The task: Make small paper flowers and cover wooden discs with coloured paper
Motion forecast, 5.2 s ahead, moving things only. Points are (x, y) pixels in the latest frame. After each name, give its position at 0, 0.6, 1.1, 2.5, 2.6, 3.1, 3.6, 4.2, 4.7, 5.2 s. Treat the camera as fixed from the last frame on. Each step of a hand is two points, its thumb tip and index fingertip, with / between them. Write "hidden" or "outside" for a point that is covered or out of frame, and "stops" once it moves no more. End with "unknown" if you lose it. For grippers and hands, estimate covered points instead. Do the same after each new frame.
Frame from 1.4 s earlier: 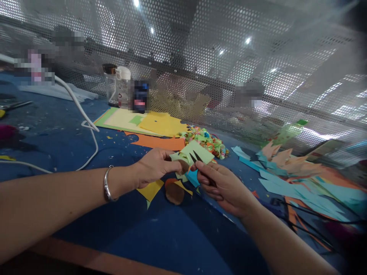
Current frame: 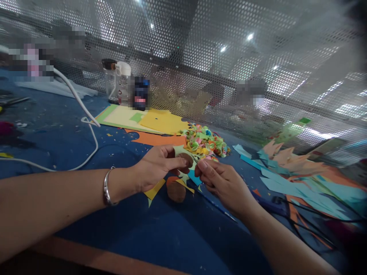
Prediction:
small wooden disc: (185, 161) (188, 164) (188, 164) (187, 164) (188, 164) (188, 166) (188, 167) (186, 169) (187, 167) (188, 166)
light green paper piece: (186, 156) (186, 155) (186, 155) (187, 155) (187, 155) (187, 156) (189, 157) (189, 158) (192, 159) (193, 160)
left hand: (195, 163)/(189, 161) (195, 166)/(192, 164) (195, 166)/(193, 165) (193, 167)/(188, 167) (194, 168)/(189, 167) (194, 170)/(188, 169) (195, 172)/(188, 172) (195, 173)/(190, 173) (194, 172)/(190, 174) (195, 174)/(192, 176)
right hand: (198, 161)/(199, 179) (198, 161)/(201, 183) (198, 162)/(201, 183) (197, 164)/(205, 185) (197, 163)/(205, 184) (197, 165)/(207, 185) (197, 166)/(206, 185) (196, 167)/(206, 185) (198, 166)/(209, 185) (197, 167)/(210, 186)

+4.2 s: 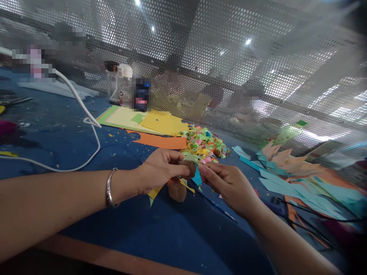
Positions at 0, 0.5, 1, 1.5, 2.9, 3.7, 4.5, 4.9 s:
left hand: (196, 173)/(191, 173) (196, 172)/(192, 174) (196, 173)/(194, 175) (194, 174)/(191, 176) (186, 174)/(189, 178) (184, 176)/(188, 180) (184, 176)/(190, 181) (183, 178)/(188, 185)

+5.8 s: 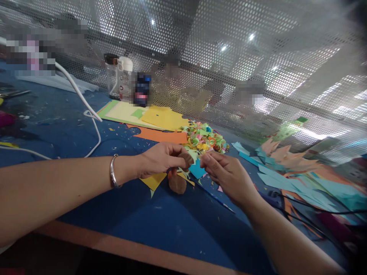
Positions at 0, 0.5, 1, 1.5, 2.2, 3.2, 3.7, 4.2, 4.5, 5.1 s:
dark-handled thread snips: (200, 160) (199, 159) (198, 159) (198, 159) hidden hidden (201, 169) (195, 183) (191, 196) (185, 200)
small wooden disc: (185, 160) (187, 159) (187, 160) (187, 160) (185, 158) (163, 158) stops
light green paper circle: hidden hidden hidden hidden (189, 162) (157, 162) stops
left hand: (190, 167)/(189, 165) (198, 164)/(191, 165) (197, 164)/(193, 166) (197, 165)/(193, 167) (194, 160)/(190, 161) (171, 148)/(162, 150) (185, 147)/(185, 130) (184, 149)/(182, 133) (185, 154)/(185, 142) (183, 150)/(186, 135)
right hand: (201, 154)/(202, 170) (195, 160)/(198, 171) (195, 163)/(200, 173) (196, 163)/(203, 177) (200, 156)/(204, 170) (196, 158)/(200, 170) (190, 168)/(203, 179) (183, 187)/(194, 193) (180, 203)/(187, 201) (183, 195)/(186, 205)

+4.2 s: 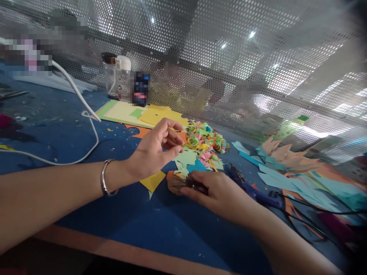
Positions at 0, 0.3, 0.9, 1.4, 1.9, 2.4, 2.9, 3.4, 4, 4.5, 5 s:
dark-handled thread snips: (194, 184) (190, 197) (184, 202) (189, 206) (189, 206) (189, 206) (189, 206) (189, 206) (186, 205) (188, 198) (193, 174)
small wooden disc: (162, 158) (162, 158) (162, 158) (162, 158) (162, 158) (162, 158) (162, 158) (164, 156) (164, 157) (163, 156) (168, 148)
left hand: (182, 150)/(181, 133) (184, 155)/(184, 143) (182, 151)/(184, 136) (188, 166)/(201, 146) (186, 170)/(205, 154) (169, 138)/(172, 125) (170, 151)/(170, 147) (166, 160)/(172, 150) (165, 154)/(167, 150) (165, 162)/(166, 154) (166, 148)/(171, 142)
right hand: (182, 189)/(193, 194) (179, 205)/(187, 203) (182, 197)/(185, 207) (197, 171)/(196, 171) (199, 175)/(196, 180) (207, 161)/(217, 175) (207, 167)/(211, 173) (190, 190)/(194, 196) (195, 206)/(197, 208) (197, 200)/(199, 203) (200, 181)/(203, 183)

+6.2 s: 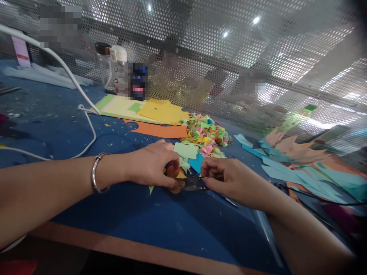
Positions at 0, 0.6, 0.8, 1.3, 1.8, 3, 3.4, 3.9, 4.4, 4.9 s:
dark-handled thread snips: (199, 183) (203, 168) (204, 167) (202, 168) (197, 176) (200, 192) stops
orange paper circle: (173, 173) (176, 174) (177, 174) (177, 169) (173, 147) (186, 158) (190, 160) stops
left hand: (176, 185)/(173, 172) (174, 179)/(174, 167) (174, 172)/(172, 164) (173, 165)/(175, 164) (178, 142)/(178, 142) (199, 168)/(195, 163) (197, 163)/(193, 161) (193, 166)/(189, 165) (192, 168)/(187, 171) (191, 168)/(186, 169)
right hand: (206, 182)/(209, 184) (209, 168)/(211, 169) (210, 168)/(212, 168) (205, 169)/(207, 169) (199, 175)/(202, 179) (201, 162)/(201, 166) (200, 161)/(200, 163) (197, 162)/(197, 167) (195, 165)/(195, 170) (198, 166)/(198, 173)

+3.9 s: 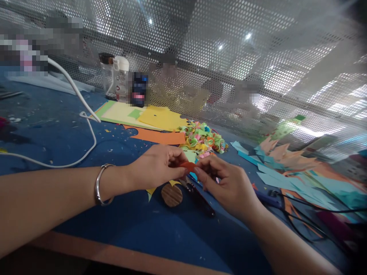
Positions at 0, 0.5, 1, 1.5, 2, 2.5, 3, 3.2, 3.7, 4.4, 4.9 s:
left hand: (191, 173)/(188, 172) (190, 175)/(185, 178) (189, 174)/(185, 175) (182, 170)/(179, 168) (185, 177)/(189, 174) (193, 164)/(181, 162) (194, 165)/(194, 168) (193, 168)/(193, 171) (193, 172)/(192, 177) (195, 172)/(192, 177) (195, 171)/(193, 174)
right hand: (195, 169)/(196, 174) (194, 172)/(193, 177) (196, 173)/(196, 180) (196, 173)/(199, 182) (196, 176)/(196, 182) (196, 175)/(190, 171) (197, 172)/(194, 172) (197, 171)/(197, 173) stops

